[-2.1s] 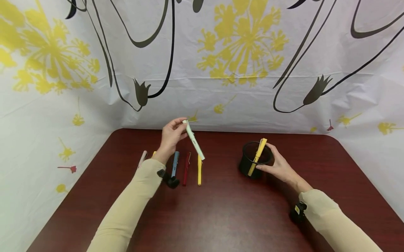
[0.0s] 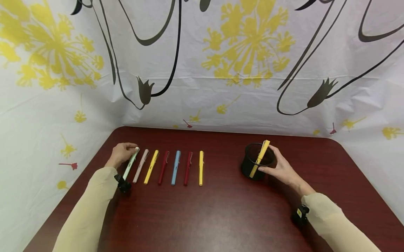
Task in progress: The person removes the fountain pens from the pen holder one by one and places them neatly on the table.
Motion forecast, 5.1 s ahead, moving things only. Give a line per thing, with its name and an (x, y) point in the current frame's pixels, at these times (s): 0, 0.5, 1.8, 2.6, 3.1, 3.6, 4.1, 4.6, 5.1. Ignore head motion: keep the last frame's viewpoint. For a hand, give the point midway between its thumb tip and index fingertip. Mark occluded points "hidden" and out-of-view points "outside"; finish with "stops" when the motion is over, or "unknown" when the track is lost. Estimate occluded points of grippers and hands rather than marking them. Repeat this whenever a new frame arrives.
yellow fountain pen: (259, 158) (259, 158) (259, 158) (259, 158) (259, 158) (260, 159) (260, 160) (267, 155) (272, 152)
left hand: (141, 148) (142, 148) (153, 136) (238, 140) (265, 142) (272, 143) (275, 144) (280, 148) (281, 149)

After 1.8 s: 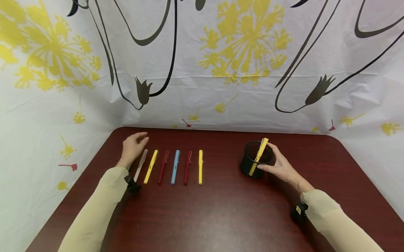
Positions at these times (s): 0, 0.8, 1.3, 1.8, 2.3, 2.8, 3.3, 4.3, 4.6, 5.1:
yellow fountain pen: (258, 156) (258, 156) (258, 156) (259, 157) (259, 158) (266, 153) (270, 150) (259, 138) (251, 133) (224, 134)
left hand: (152, 136) (236, 138) (264, 140) (270, 141) (273, 142) (279, 145) (280, 147) (267, 121) (252, 113) (221, 114)

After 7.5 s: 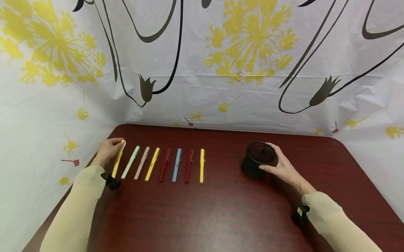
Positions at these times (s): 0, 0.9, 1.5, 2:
left hand: (127, 140) (133, 146) (132, 146) unknown

